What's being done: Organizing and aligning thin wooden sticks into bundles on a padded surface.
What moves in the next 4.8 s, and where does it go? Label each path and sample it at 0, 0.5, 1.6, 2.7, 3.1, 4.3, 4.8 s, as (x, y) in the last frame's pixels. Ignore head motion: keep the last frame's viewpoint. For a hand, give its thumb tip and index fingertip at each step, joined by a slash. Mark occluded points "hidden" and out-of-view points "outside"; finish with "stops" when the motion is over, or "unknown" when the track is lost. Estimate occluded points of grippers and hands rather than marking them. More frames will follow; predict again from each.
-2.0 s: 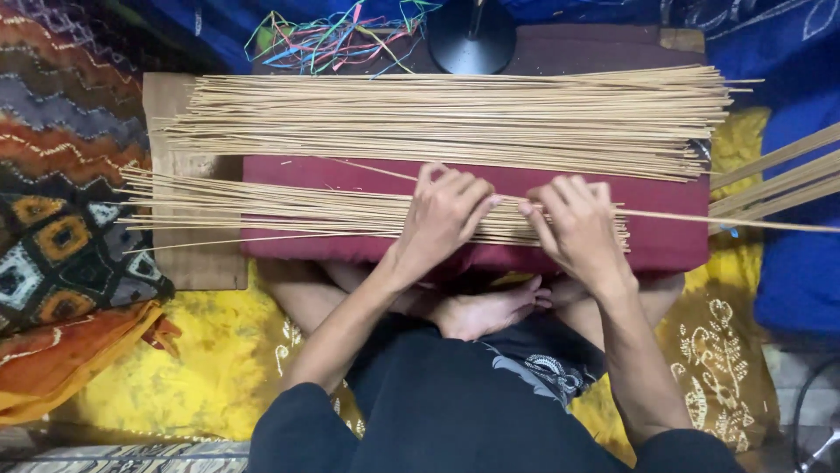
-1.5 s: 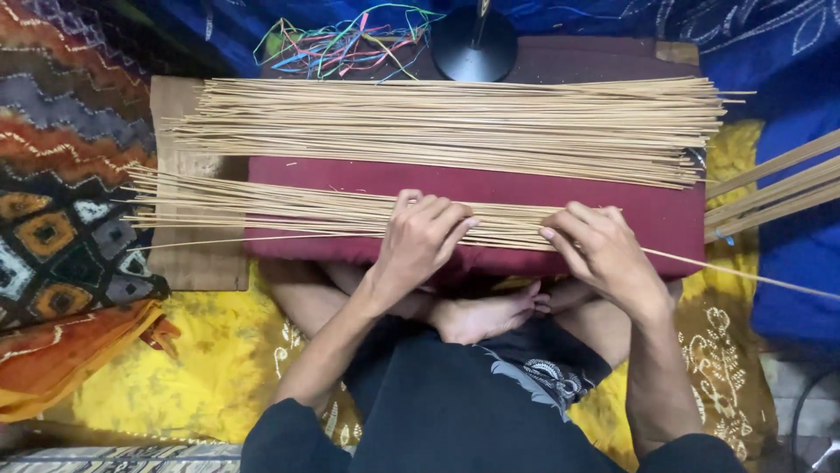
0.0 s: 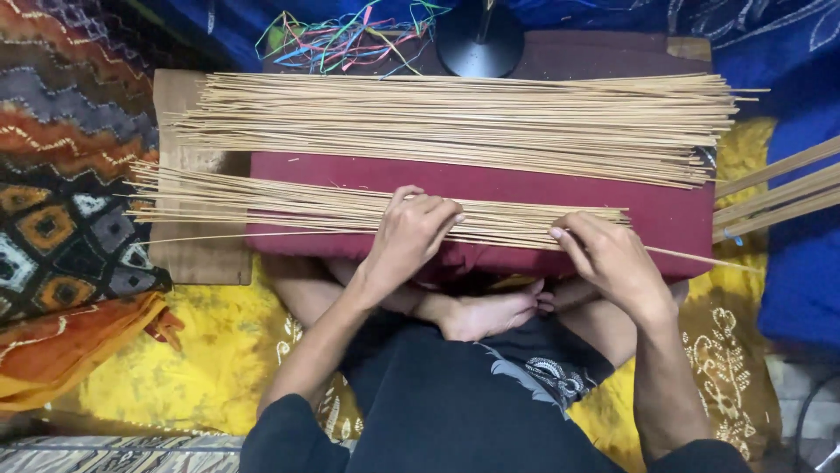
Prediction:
small bundle of thin wooden sticks: (378, 212) (379, 214) (380, 213) (379, 218) (384, 221) (352, 230) (330, 233)
single thin wooden stick: (505, 227) (401, 231) hidden hidden hidden hidden hidden
left hand: (456, 217)/(456, 214) (496, 244)/(496, 236) (475, 227)/(469, 225) (456, 236)/(456, 216) (452, 236)/(450, 227) (458, 232)/(451, 233) (459, 242)/(457, 245)
right hand: (562, 238)/(559, 236) (524, 246)/(522, 243) (533, 241)/(530, 239) (530, 252)/(535, 222) (523, 251)/(533, 233) (621, 241)/(575, 186) (638, 248)/(580, 182)

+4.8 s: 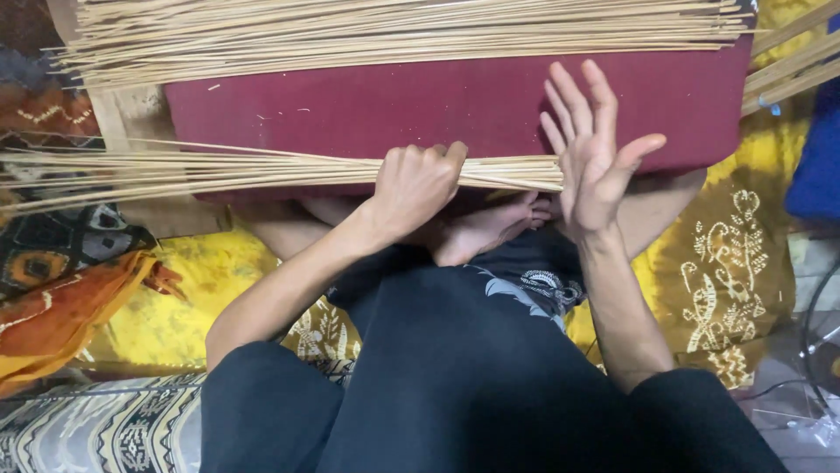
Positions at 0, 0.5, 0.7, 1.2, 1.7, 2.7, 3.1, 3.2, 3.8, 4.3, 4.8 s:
small bundle of thin wooden sticks: (282, 172) (282, 154) (279, 160) (276, 157) (274, 163) (268, 164) (271, 160) (269, 169) (285, 142) (299, 133) (295, 123)
left hand: (442, 160)/(439, 164) (441, 145)/(441, 142) (438, 157)/(433, 155) (471, 187)/(443, 160) (464, 188)/(440, 171) (453, 152)/(458, 149) (457, 154)/(458, 148) (460, 158)/(461, 150) (467, 149)/(442, 133) (465, 139)/(454, 96) (450, 167)/(426, 90)
right hand: (659, 148)/(586, 62) (572, 150)/(554, 108) (534, 169)/(525, 143) (531, 157)/(521, 157) (534, 175)/(517, 154) (510, 167)/(554, 76) (518, 162)/(527, 153) (521, 164)/(534, 154) (527, 147)/(577, 142) (529, 132)/(581, 131) (541, 137)/(569, 81)

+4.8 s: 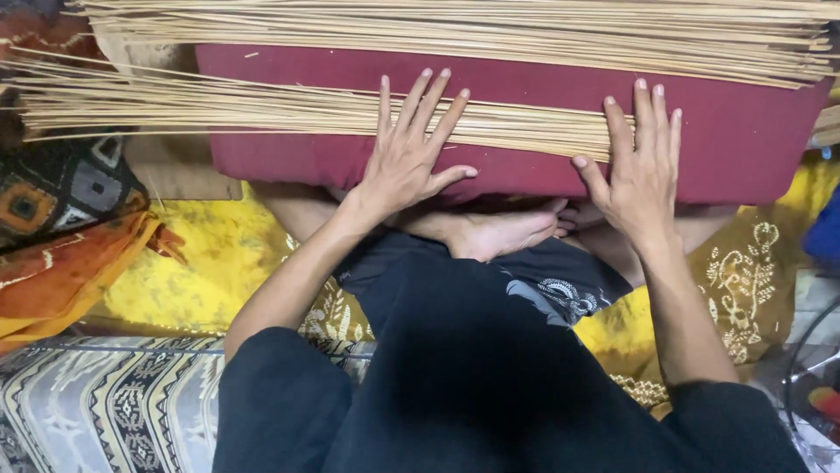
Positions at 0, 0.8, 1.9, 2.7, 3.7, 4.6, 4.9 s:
small bundle of thin wooden sticks: (328, 112) (328, 118) (322, 131) (341, 125) (346, 129) (337, 125) (339, 122)
left hand: (479, 172)/(466, 91) (490, 153)/(480, 109) (530, 173)/(539, 109) (521, 171)/(539, 112) (523, 176)/(538, 116) (524, 175)/(538, 114) (523, 166)/(530, 105)
right hand: (576, 152)/(610, 98) (578, 152)/(590, 113) (572, 155)/(587, 123) (663, 170)/(708, 105) (656, 159)/(687, 95) (644, 139)/(662, 101) (607, 141)/(614, 129)

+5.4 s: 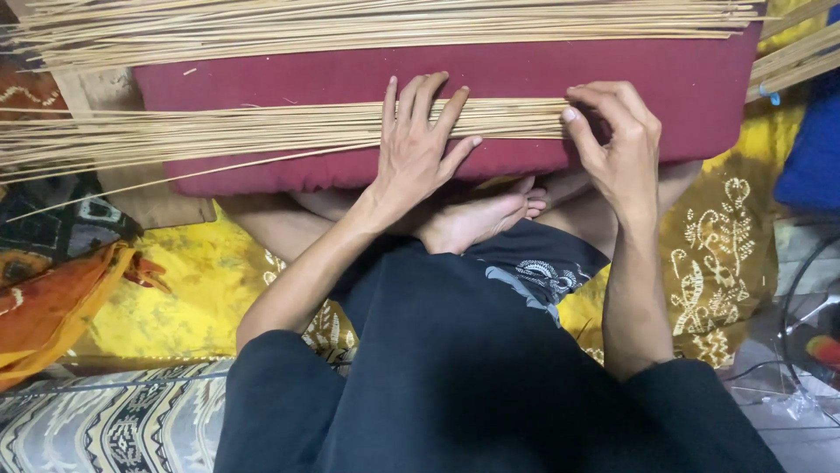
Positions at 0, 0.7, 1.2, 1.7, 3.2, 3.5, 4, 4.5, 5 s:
single thin wooden stick: (291, 156) (291, 156) (291, 156) (291, 156) (291, 156) (291, 156) (295, 167) (294, 139) (289, 131)
left hand: (478, 139)/(465, 88) (481, 145)/(470, 88) (485, 142)/(478, 106) (470, 110)/(467, 90) (472, 121)/(472, 110) (472, 113)/(462, 112) (463, 113)/(450, 112) (475, 122)/(460, 117) (472, 129)/(457, 124)
right hand: (566, 111)/(572, 91) (560, 129)/(564, 111) (568, 127)/(572, 115) (559, 128)/(559, 112) (577, 116)/(578, 103) (574, 143)/(606, 84) (550, 139)/(555, 133) (561, 134)/(586, 102) (545, 55)/(538, 38)

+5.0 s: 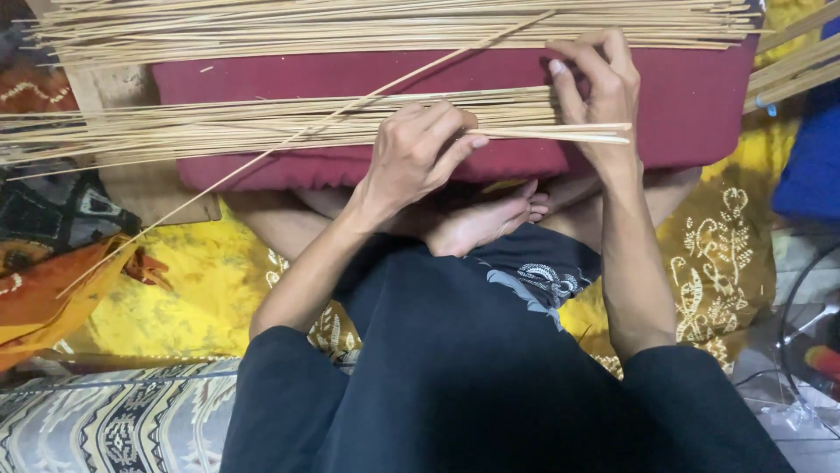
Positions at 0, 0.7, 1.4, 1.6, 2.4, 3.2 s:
single thin wooden stick: (302, 133) (290, 145) hidden hidden hidden hidden
left hand: (483, 135)/(468, 130) (488, 128)/(470, 121) (483, 118)/(472, 105) (488, 115)/(476, 108) (485, 110)/(472, 97) (482, 124)/(462, 117)
right hand: (555, 64)/(549, 48) (536, 84)/(543, 80) (562, 131)/(569, 115) (559, 140)/(556, 130) (557, 151)/(556, 133) (578, 122)/(600, 94)

